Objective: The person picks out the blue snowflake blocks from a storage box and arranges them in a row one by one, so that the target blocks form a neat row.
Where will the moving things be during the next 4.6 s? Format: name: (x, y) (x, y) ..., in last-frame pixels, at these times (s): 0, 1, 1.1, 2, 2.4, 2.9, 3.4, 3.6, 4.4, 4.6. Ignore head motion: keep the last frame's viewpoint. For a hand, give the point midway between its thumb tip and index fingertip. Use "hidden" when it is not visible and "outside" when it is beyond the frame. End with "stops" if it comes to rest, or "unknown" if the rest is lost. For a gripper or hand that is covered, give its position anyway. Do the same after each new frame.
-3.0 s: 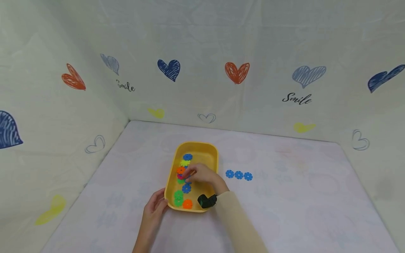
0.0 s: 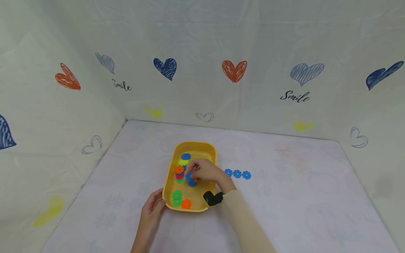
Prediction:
blue snowflake block: (190, 176) (225, 167) (229, 168) (254, 175) stops
right hand: (187, 177) (224, 167) (229, 167) (255, 174) (258, 176) stops

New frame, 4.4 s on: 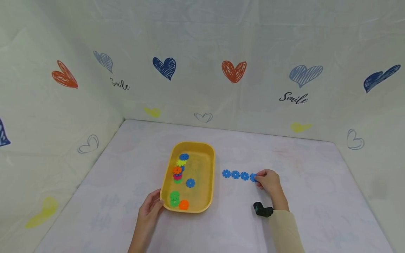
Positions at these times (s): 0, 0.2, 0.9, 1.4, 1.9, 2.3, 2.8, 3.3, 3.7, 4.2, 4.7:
right hand: (256, 178) (256, 178) (257, 176) (251, 169) (229, 165) (206, 167) (189, 173) (184, 178) (184, 183) (186, 185) (187, 186)

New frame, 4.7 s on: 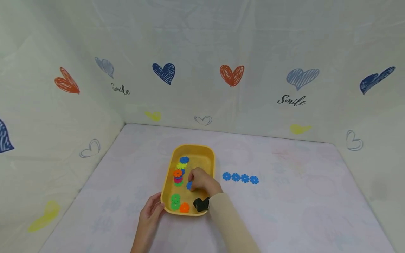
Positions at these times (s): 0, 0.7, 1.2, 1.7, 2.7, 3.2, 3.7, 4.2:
blue snowflake block: (190, 186) (190, 185) (189, 184) (189, 175) (211, 178) (226, 181) (250, 183) (262, 182)
right hand: (187, 188) (187, 187) (186, 184) (187, 174) (211, 177) (227, 182) (253, 183) (265, 182)

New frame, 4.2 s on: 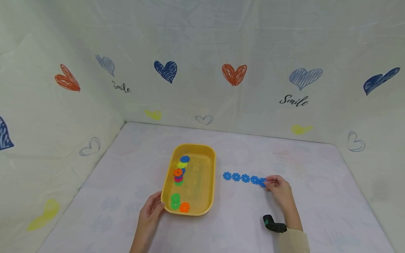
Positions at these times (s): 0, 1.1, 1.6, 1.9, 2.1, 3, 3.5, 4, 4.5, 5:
right hand: (266, 182) (269, 183) (268, 184) (268, 184) (268, 184) (269, 182) (263, 176) (241, 170) (208, 169) (187, 170)

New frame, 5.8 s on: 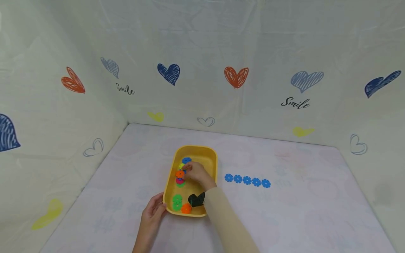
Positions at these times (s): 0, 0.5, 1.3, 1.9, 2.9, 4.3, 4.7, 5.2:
blue snowflake block: hidden (180, 177) (180, 174) (183, 174) (193, 169) (255, 171) (270, 179) (277, 185)
orange snowflake block: (180, 174) (180, 173) (182, 171) (186, 169) (191, 171) stops
right hand: (179, 176) (177, 178) (178, 176) (181, 176) (192, 168) (259, 172) (273, 180) (280, 186)

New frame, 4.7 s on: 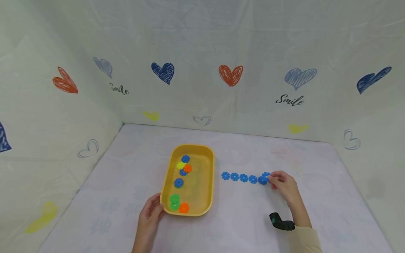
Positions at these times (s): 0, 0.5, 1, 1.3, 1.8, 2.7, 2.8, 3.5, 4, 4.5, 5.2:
blue snowflake block: (266, 176) (273, 182) stops
right hand: (269, 177) (276, 183) (277, 184) (276, 183) (276, 184) (276, 185) (275, 185) (275, 185) (276, 180) (261, 167) (216, 164)

